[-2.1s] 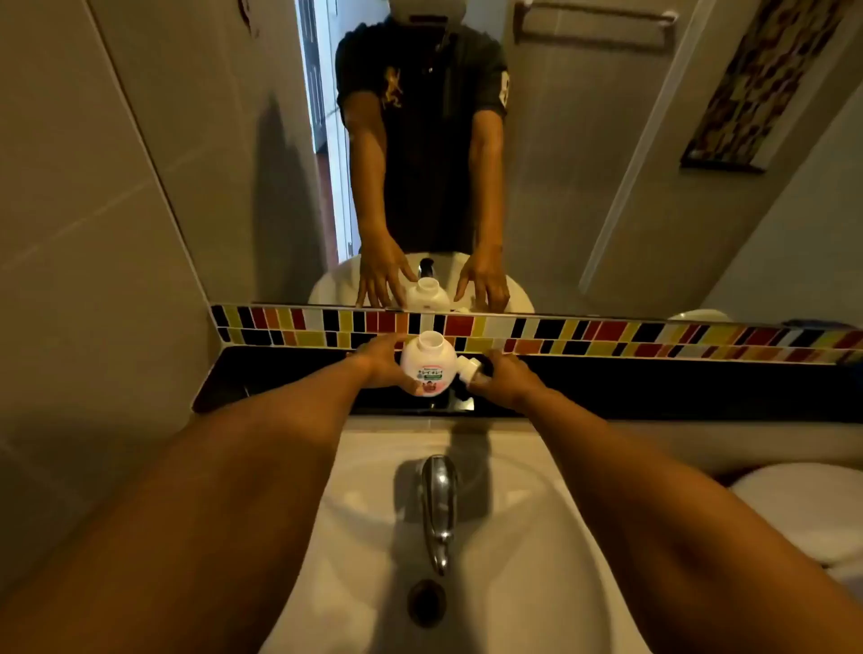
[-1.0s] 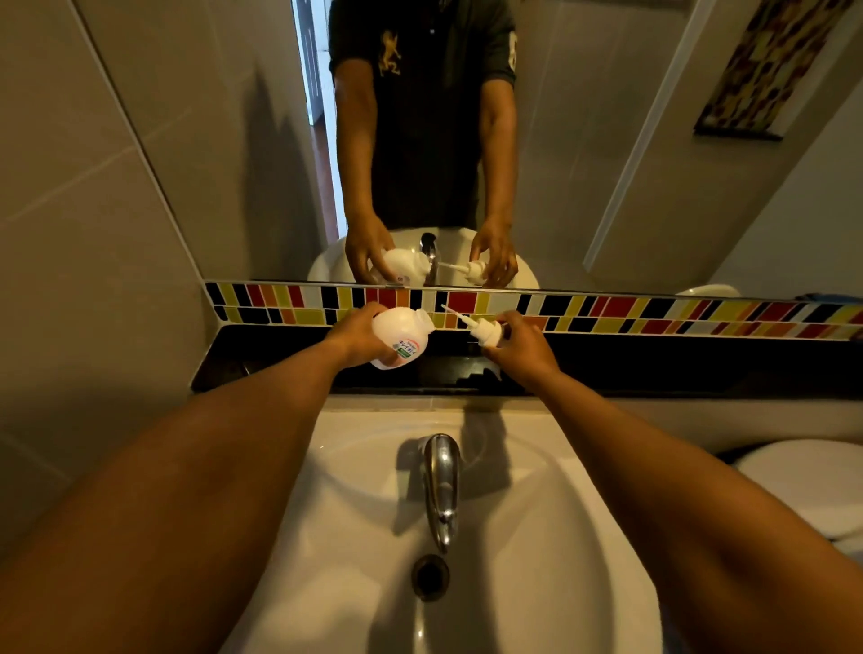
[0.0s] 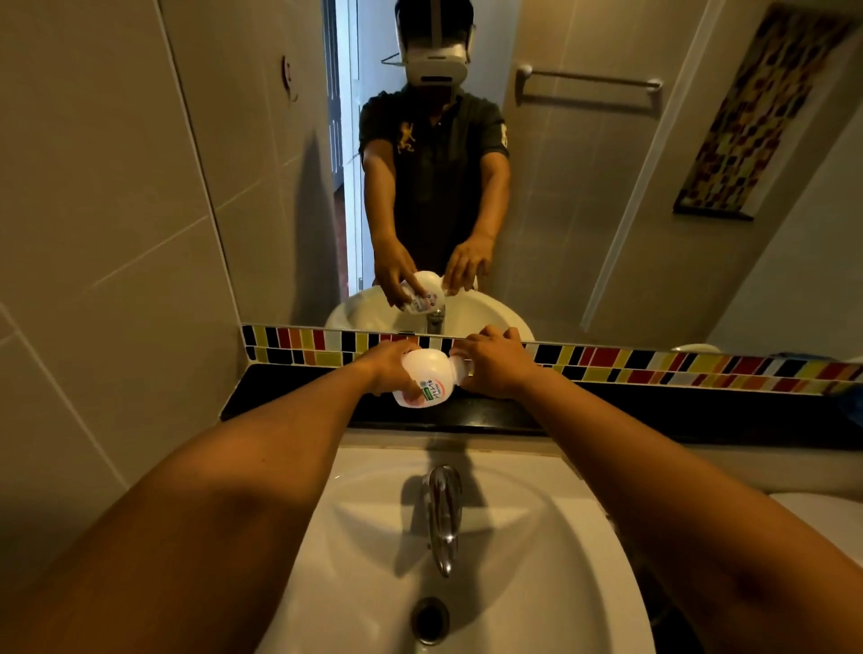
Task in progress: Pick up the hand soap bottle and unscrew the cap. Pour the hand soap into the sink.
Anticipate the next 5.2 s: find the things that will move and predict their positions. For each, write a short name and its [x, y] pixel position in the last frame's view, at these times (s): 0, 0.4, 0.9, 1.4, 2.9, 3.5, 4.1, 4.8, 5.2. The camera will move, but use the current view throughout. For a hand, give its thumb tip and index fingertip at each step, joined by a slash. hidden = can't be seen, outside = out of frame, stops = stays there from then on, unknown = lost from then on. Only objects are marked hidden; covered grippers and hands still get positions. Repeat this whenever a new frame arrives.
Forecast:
white hand soap bottle: [426, 378] [429, 375] [439, 368] [445, 369] [443, 359] [447, 359] [447, 360] [461, 356] [462, 361]
white pump cap: [464, 367] [474, 366] [486, 335] [489, 329] [485, 322] [492, 321] [493, 322] [506, 306] [512, 312]
left hand: [421, 398]/[421, 355] [421, 394]/[424, 352] [438, 382]/[434, 351] [447, 381]/[442, 357] [443, 373]/[437, 348] [445, 373]/[440, 346] [447, 375]/[442, 348] [458, 356]/[453, 355] [462, 366]/[457, 353]
right hand: [456, 379]/[450, 349] [454, 360]/[462, 353] [468, 346]/[474, 338] [466, 322]/[472, 341] [463, 337]/[466, 336] [466, 328]/[471, 338] [467, 326]/[473, 341] [473, 312]/[474, 329] [474, 316]/[481, 321]

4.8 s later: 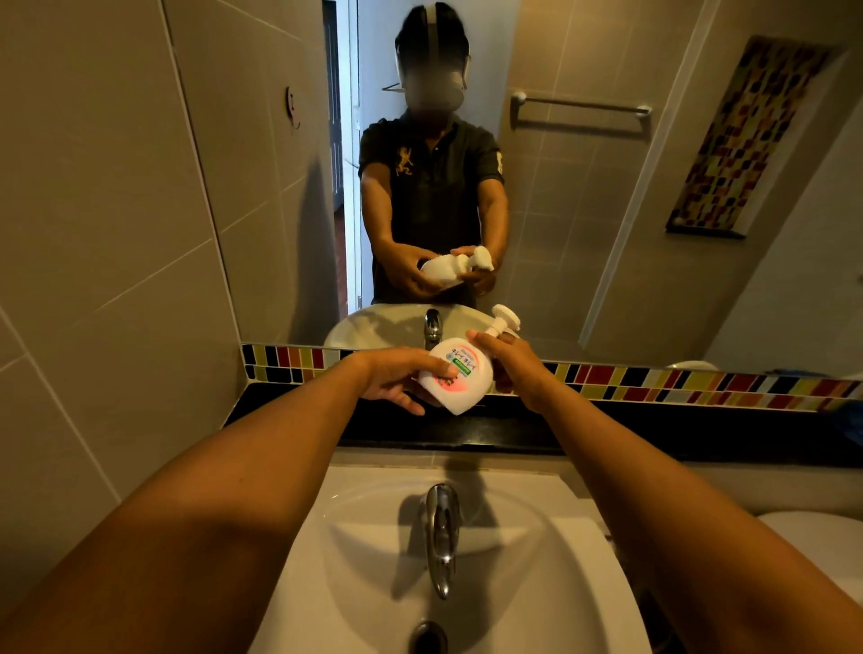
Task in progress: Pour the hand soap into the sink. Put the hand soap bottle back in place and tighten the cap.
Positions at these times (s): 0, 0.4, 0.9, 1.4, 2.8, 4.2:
white hand soap bottle: [457, 375] [458, 379] [469, 384] [451, 379] [450, 397] [449, 397]
white pump cap: [500, 325] [506, 331] [517, 343] [477, 329] [456, 363] [457, 356]
left hand: [454, 374]/[450, 374] [458, 385]/[453, 371] [471, 396]/[459, 364] [452, 391]/[448, 371] [445, 414]/[438, 382] [444, 413]/[437, 382]
right hand: [469, 332]/[470, 348] [470, 336]/[477, 340] [481, 344]/[489, 344] [476, 379]/[475, 370] [456, 414]/[462, 386] [445, 357]/[458, 340]

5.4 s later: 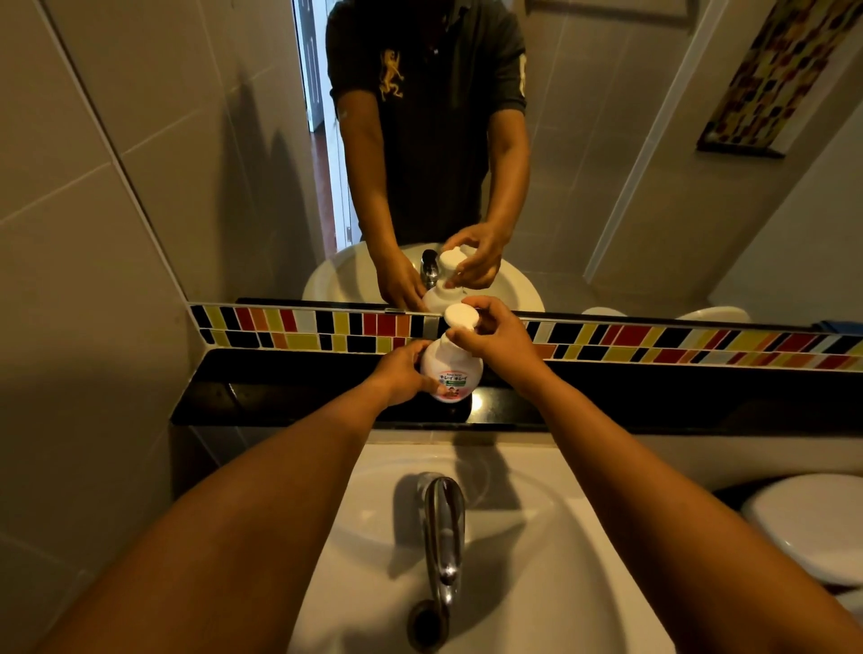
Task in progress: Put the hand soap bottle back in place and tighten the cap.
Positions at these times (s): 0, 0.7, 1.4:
left hand: [445, 388]/[438, 350] [445, 391]/[439, 352] [437, 394]/[420, 356]
right hand: [450, 331]/[464, 303] [462, 333]/[464, 306] [467, 384]/[480, 342]

